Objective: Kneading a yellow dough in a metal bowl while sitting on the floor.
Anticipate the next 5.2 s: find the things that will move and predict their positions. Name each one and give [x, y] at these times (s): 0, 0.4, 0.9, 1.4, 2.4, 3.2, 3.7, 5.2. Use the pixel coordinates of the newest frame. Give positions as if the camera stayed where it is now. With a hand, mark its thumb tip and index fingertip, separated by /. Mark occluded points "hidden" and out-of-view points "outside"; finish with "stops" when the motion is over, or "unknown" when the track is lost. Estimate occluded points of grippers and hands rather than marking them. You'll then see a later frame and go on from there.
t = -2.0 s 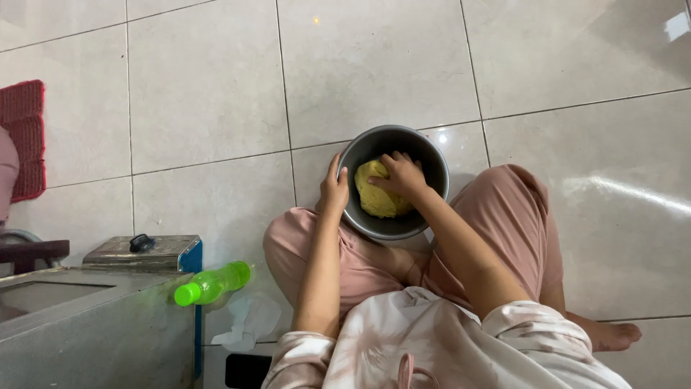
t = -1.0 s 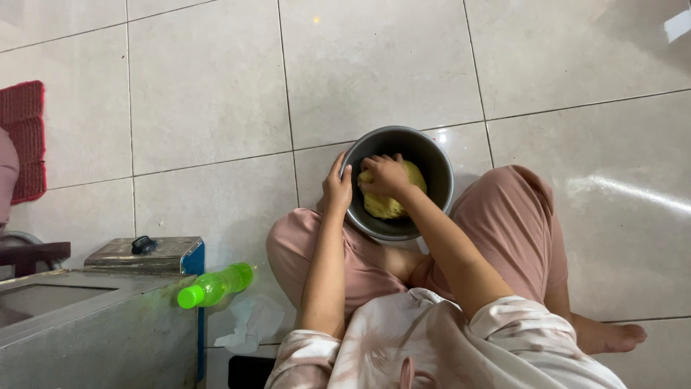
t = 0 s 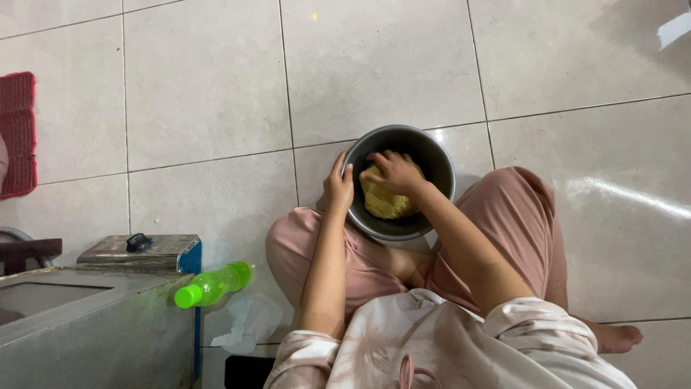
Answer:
left hand: [349, 163]/[345, 150] [349, 164]/[346, 150] [350, 164]/[346, 149] [349, 163]/[346, 149] [348, 164]/[345, 150] [405, 182]/[408, 166] [412, 174]/[418, 161] [392, 151]/[398, 145]
right hand: [363, 174]/[369, 159] [386, 161]/[403, 176] [375, 160]/[386, 164] [375, 159]/[387, 163] [362, 173]/[369, 172] [418, 164]/[417, 162] [427, 161]/[424, 157] [411, 168]/[411, 159]

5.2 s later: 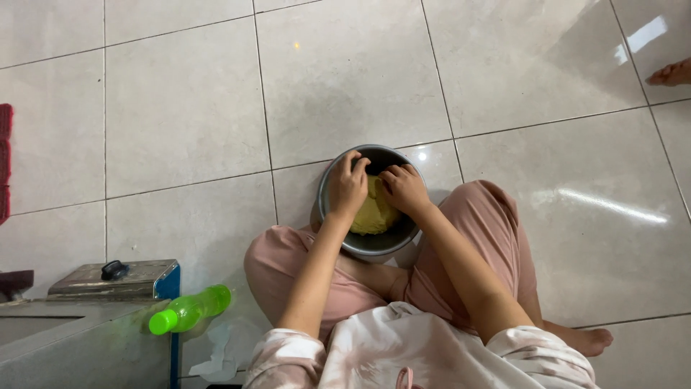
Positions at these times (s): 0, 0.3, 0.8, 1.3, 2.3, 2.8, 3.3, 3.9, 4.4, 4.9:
left hand: [362, 170]/[367, 164] [325, 190]/[321, 174] [330, 184]/[324, 170] [327, 184]/[323, 170] [326, 186]/[321, 172] [325, 187]/[321, 174] [326, 186]/[322, 172] [324, 184]/[320, 172] [323, 184]/[319, 172] [322, 186]/[315, 167]
right hand: [383, 185]/[382, 177] [361, 177]/[371, 176] [353, 174]/[361, 171] [340, 191]/[351, 185] [359, 177]/[373, 184] [358, 179]/[370, 178] [359, 183]/[370, 185] [333, 189]/[345, 187] [333, 191]/[341, 188] [346, 189]/[341, 180]

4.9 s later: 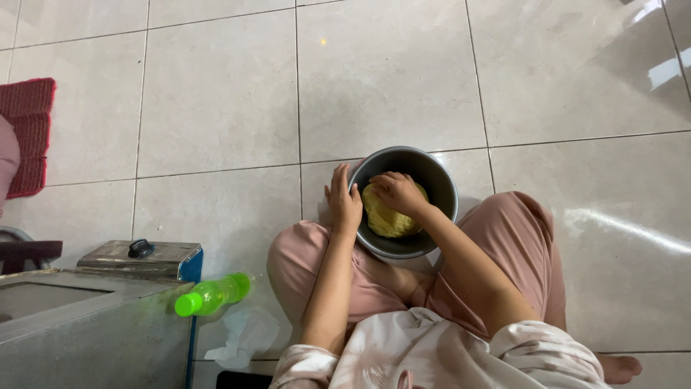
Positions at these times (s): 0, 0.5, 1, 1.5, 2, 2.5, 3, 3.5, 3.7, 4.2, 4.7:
left hand: [354, 185]/[349, 166] [424, 195]/[413, 181] [412, 176]/[408, 176] [410, 179]/[402, 190] [424, 183]/[413, 185] [387, 173]/[387, 173] [394, 178]/[388, 188] [392, 179]/[386, 188] [395, 180]/[390, 190] [383, 175]/[390, 169] [354, 184]/[352, 167]
right hand: [377, 190]/[372, 181] [432, 185]/[439, 159] [437, 184]/[438, 158] [436, 184]/[436, 159] [439, 184]/[438, 159] [415, 179]/[411, 162] [398, 178]/[399, 183] [400, 178]/[403, 181] [397, 176]/[399, 186] [394, 179]/[397, 176] [369, 209]/[375, 195]

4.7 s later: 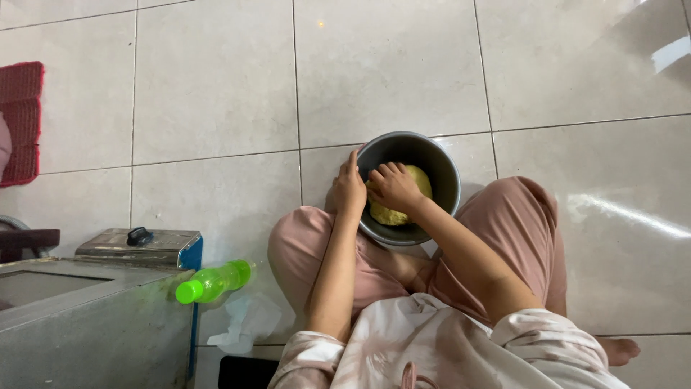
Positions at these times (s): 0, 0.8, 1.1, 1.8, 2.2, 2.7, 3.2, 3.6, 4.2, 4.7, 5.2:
left hand: [356, 168]/[354, 151] [413, 184]/[404, 161] [416, 177]/[404, 175] [415, 176]/[411, 179] [400, 171]/[392, 167] [395, 168]/[390, 168] [395, 169]/[390, 170] [394, 165]/[389, 173] [357, 169]/[357, 146] stops
right hand: [371, 194]/[377, 180] [428, 183]/[422, 179] [426, 184]/[421, 182] [425, 182]/[422, 176] [422, 182]/[419, 176] [397, 163]/[400, 173] [396, 169]/[399, 163] [399, 163]/[397, 164] [373, 182]/[379, 176] [373, 182]/[378, 167] [390, 167]/[401, 170]

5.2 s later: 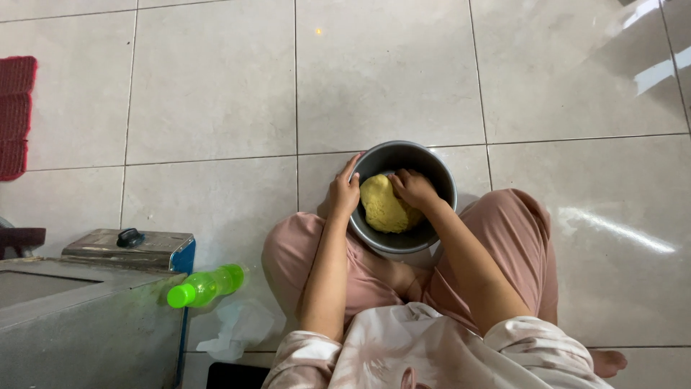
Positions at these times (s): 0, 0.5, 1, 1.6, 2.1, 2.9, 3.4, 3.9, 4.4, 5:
yellow dough: [389, 204] [390, 204] [392, 203] [388, 207] [394, 175] [401, 208] [402, 209] [402, 209] [402, 207] [394, 190]
left hand: [357, 175]/[360, 153] [357, 174]/[358, 153] [357, 175]/[360, 154] [356, 175]/[358, 155] [359, 174]/[362, 150] [397, 181]/[389, 177] [388, 172]/[386, 178] [394, 171]/[390, 175] [386, 165]/[393, 155] [359, 178]/[362, 154]
right hand: [387, 175]/[398, 178] [384, 173]/[388, 168] [375, 201]/[371, 180] [380, 174]/[392, 188] [382, 176]/[397, 184] [402, 179]/[408, 175] [402, 177]/[408, 178] [400, 176]/[403, 174] [392, 179]/[393, 173] [380, 188]/[393, 176]

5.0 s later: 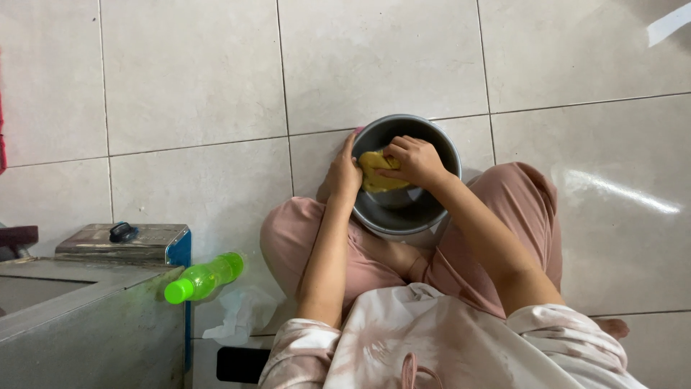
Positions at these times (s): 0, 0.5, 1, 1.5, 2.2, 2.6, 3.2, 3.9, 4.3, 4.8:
yellow dough: [391, 171] [397, 174] [397, 182] [400, 182] [397, 184] [398, 185] [390, 184] [387, 180] [396, 177] [394, 184]
left hand: [353, 159]/[355, 132] [352, 157]/[352, 133] [352, 160]/[351, 136] [351, 159]/[349, 133] [391, 157]/[383, 161] [391, 152]/[388, 156] [354, 167]/[348, 144] [348, 159]/[342, 144] [352, 161]/[341, 148] [350, 164]/[344, 142]
right hand: [376, 169]/[389, 156] [397, 205]/[393, 195] [380, 174]/[380, 164] [369, 183]/[374, 176] [398, 152]/[404, 148] [402, 149]/[407, 153] [391, 161]/[393, 150] [389, 158]/[389, 147] [374, 188]/[375, 165] [375, 199]/[372, 178]

